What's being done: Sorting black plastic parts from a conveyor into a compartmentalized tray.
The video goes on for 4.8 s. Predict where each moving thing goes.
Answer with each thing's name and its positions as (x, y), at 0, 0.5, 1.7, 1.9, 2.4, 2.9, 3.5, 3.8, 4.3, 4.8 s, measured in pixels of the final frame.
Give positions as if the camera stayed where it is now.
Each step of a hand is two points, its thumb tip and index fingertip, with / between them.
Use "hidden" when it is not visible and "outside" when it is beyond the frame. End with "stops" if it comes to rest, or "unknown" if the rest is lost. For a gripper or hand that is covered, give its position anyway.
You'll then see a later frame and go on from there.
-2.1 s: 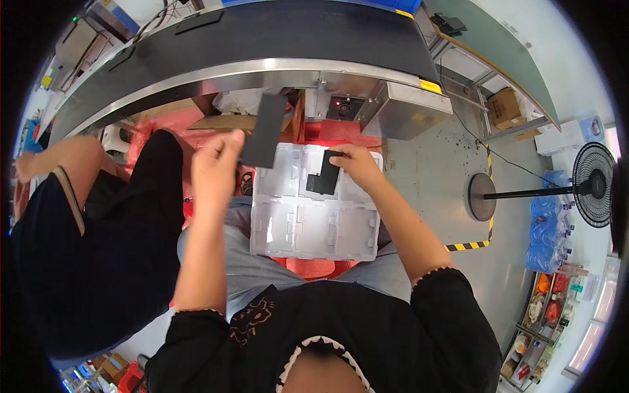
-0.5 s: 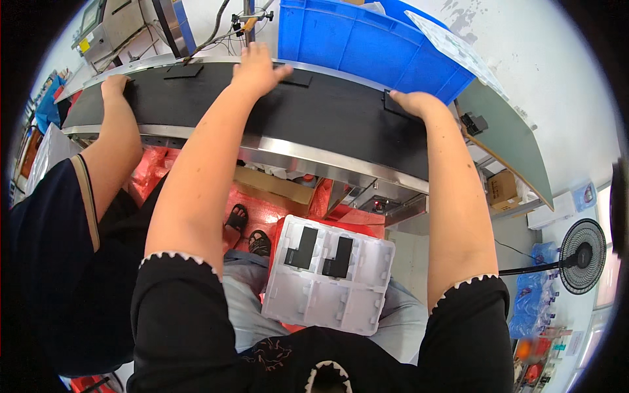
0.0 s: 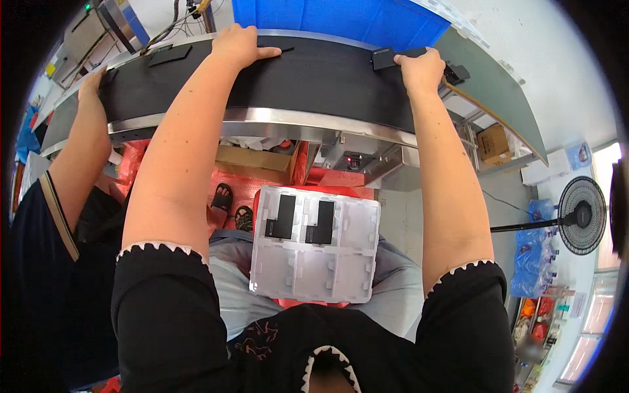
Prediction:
black L-shaped plastic part: (395, 58) (373, 229) (357, 225) (357, 230) stops
black L-shaped plastic part: (272, 47) (299, 82) (276, 267) (275, 268) (276, 268) (281, 283) stops
black L-shaped plastic part: (169, 55) (169, 55) (169, 55) (169, 55) (375, 56) (437, 100) (352, 276) (350, 276) (354, 268) (358, 291)
black L-shaped plastic part: (108, 77) (108, 77) (108, 77) (108, 77) (108, 77) (294, 45) (329, 226) (342, 296) (327, 288) (322, 282)
left hand: (275, 56)/(248, 37) (285, 62)/(260, 60) (267, 266)/(258, 259) (269, 270)/(256, 269) (276, 275)/(257, 276) (336, 61)/(337, 46) (413, 98)/(410, 71) (330, 262)/(331, 247) (320, 267)/(322, 251) (302, 290)/(311, 276)
right hand: (393, 58)/(420, 55) (379, 219)/(380, 196) (348, 252)/(345, 230) (364, 166)/(368, 134) (363, 57)/(397, 62) (453, 97)/(455, 91) (359, 268)/(356, 254) (353, 269)/(352, 255) (342, 301)/(345, 279) (397, 258)/(416, 235)

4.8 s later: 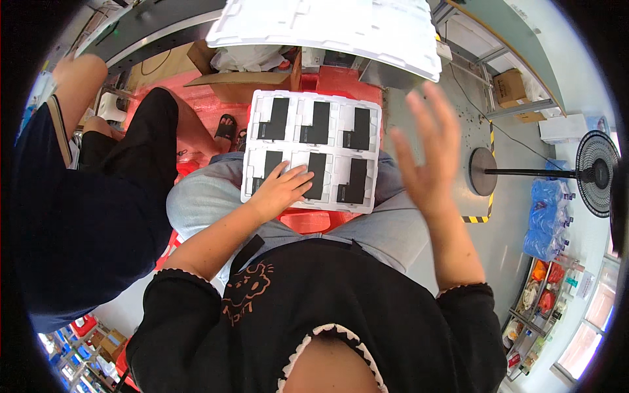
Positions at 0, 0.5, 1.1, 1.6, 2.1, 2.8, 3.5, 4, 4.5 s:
white six-compartment tray: (329, 25) (337, 44) (309, 156) (315, 148) stops
black L-shaped plastic part: hidden hidden outside outside outside (334, 79) (318, 124) (323, 121) (317, 120)
black L-shaped plastic part: hidden hidden outside outside outside outside (263, 83) (280, 123) (284, 126)
black L-shaped plastic part: hidden hidden hidden (112, 22) (112, 22) (112, 22) (112, 22) (112, 22) outside
left hand: (300, 200)/(310, 183) (228, 132)/(239, 120) (247, 144)/(247, 141) (253, 137)/(246, 133) outside outside (244, 87)/(246, 94) (264, 124)/(256, 126) (270, 135)/(258, 126)
right hand: (392, 135)/(408, 96) (402, 137)/(383, 108) (356, 186)/(368, 166) (371, 155)/(374, 156) outside (342, 68)/(343, 45) (309, 159)/(314, 134) (315, 155)/(316, 128) outside

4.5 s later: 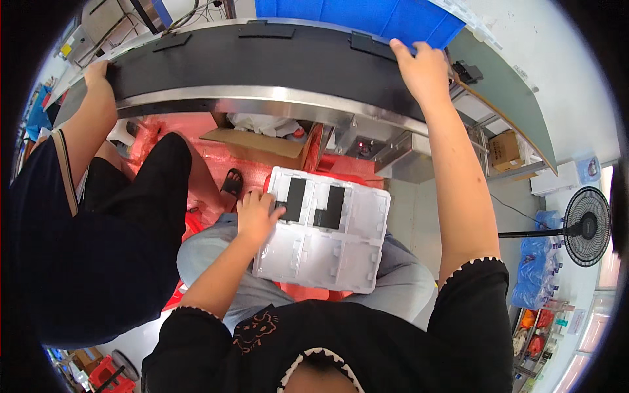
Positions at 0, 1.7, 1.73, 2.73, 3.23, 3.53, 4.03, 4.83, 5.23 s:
black L-shaped plastic part: (374, 46) (365, 212) (367, 212) (368, 216) (368, 216) (368, 216) (368, 216) (368, 216) hidden
black L-shaped plastic part: (266, 30) (274, 243) (276, 245) (284, 253) stops
black L-shaped plastic part: (172, 41) hidden hidden (397, 54) (414, 177) (358, 266) (355, 258) (359, 272) (359, 272)
black L-shaped plastic part: hidden (187, 41) (187, 41) (187, 41) (231, 121) (267, 180) (321, 260) (323, 266) (323, 266)
white six-compartment tray: hidden (157, 79) (157, 79) (157, 79) (157, 79) (157, 79) (157, 79) (322, 115) (324, 162)
left hand: (281, 211)/(270, 200) (259, 248)/(258, 249) (262, 250)/(259, 252) (299, 82)/(293, 79) (308, 33)/(297, 22) (359, 47)/(337, 36) (311, 260)/(301, 262) (308, 253)/(288, 245) (165, 183)/(198, 169)
right hand: (391, 43)/(409, 45) (357, 224)/(366, 209) (358, 222)/(368, 208) (388, 51)/(422, 59) (441, 167)/(444, 149) (366, 257)/(366, 243) (348, 289)/(351, 268) (409, 157)/(400, 154) (386, 229)/(378, 208)

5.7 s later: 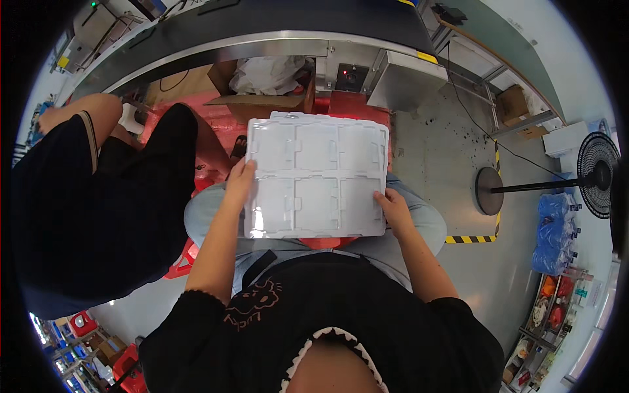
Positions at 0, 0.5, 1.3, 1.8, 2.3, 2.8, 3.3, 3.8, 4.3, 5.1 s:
black L-shaped plastic part: (218, 6) (218, 6) (218, 6) outside (336, 87) (332, 141) stops
black L-shaped plastic part: (142, 36) (142, 36) (142, 36) outside outside (281, 118) (287, 138) stops
black L-shaped plastic part: hidden hidden outside outside outside outside outside outside outside (370, 131)
left hand: (253, 162)/(253, 157) (268, 157)/(267, 158) (246, 104)/(244, 99) (241, 5)/outside outside (271, 122)/(272, 132) (280, 146)/(270, 150) (282, 148)/(272, 154) (302, 154)/(277, 149) (299, 156)/(283, 136)
right hand: (374, 194)/(373, 193) (377, 192)/(381, 191) (390, 93)/(387, 95) (360, 3)/(388, 3) (351, 83)/(351, 65) (322, 163)/(319, 141) (337, 164)/(322, 153) (350, 23)/(343, 14) outside/(388, 2) (385, 123)/(382, 115)

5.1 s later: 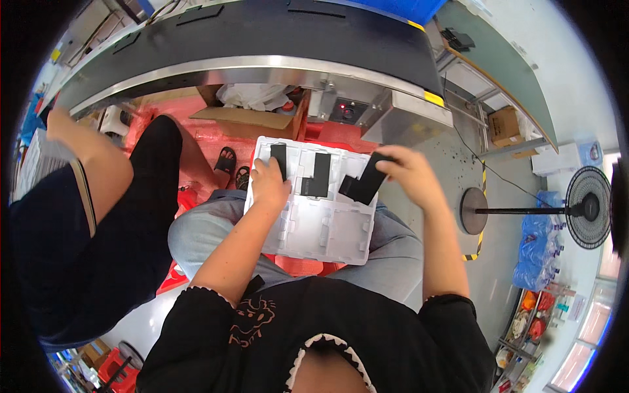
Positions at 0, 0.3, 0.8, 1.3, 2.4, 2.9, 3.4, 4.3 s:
black L-shaped plastic part: (316, 8) (316, 8) (390, 26) (435, 26) (308, 231) (308, 231) (308, 231) (307, 226)
black L-shaped plastic part: (199, 14) (199, 14) (199, 14) (317, 12) (270, 216) (269, 225) (268, 222) (271, 239)
black L-shaped plastic part: (126, 42) (126, 42) (126, 42) (126, 42) hidden (340, 6) (415, 15) (348, 240)
left hand: (287, 184)/(271, 161) (299, 188)/(286, 164) (356, 231)/(357, 203) (304, 8)/outside (255, 225)/(250, 229) (260, 230)/(251, 225) (264, 231)/(245, 208) (301, 244)/(298, 230)
right hand: (381, 164)/(378, 153) (371, 165)/(374, 154) (403, 22)/(428, 36) (458, 31)/(461, 29) (372, 138)/(375, 121) (342, 0)/(373, 9) (436, 14)/(440, 13) (383, 208)/(410, 184)

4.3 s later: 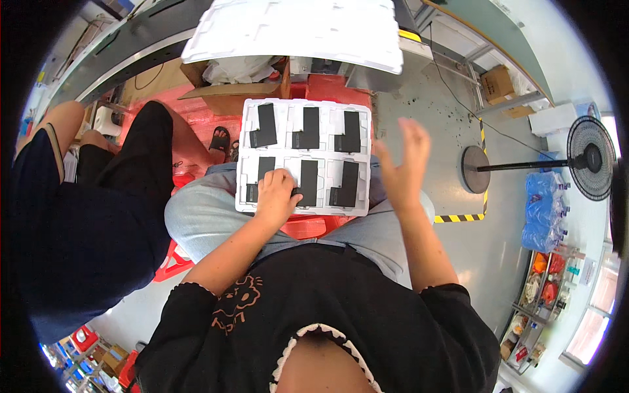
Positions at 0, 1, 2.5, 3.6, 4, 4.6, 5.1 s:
black L-shaped plastic part: (264, 127) (273, 118) hidden hidden hidden hidden hidden
white six-compartment tray: (300, 29) (382, 16) (309, 158) (306, 150) stops
black L-shaped plastic part: hidden outside outside (309, 124) (303, 124) (310, 119) (310, 119)
black L-shaped plastic part: hidden (135, 13) (135, 13) outside (247, 112) (272, 126) (265, 112)
black L-shaped plastic part: hidden hidden (173, 9) (173, 9) (173, 9) (173, 9) outside
left hand: (301, 202)/(297, 187) (277, 136)/(258, 128) (246, 182)/(242, 167) outside (236, 117)/(241, 118) (267, 139)/(255, 143) (210, 4)/(202, 2)
right hand: (379, 149)/(401, 119) (479, 95)/(475, 70) outside/(410, 9) (310, 118)/(314, 107) (308, 144)/(303, 121) outside outside

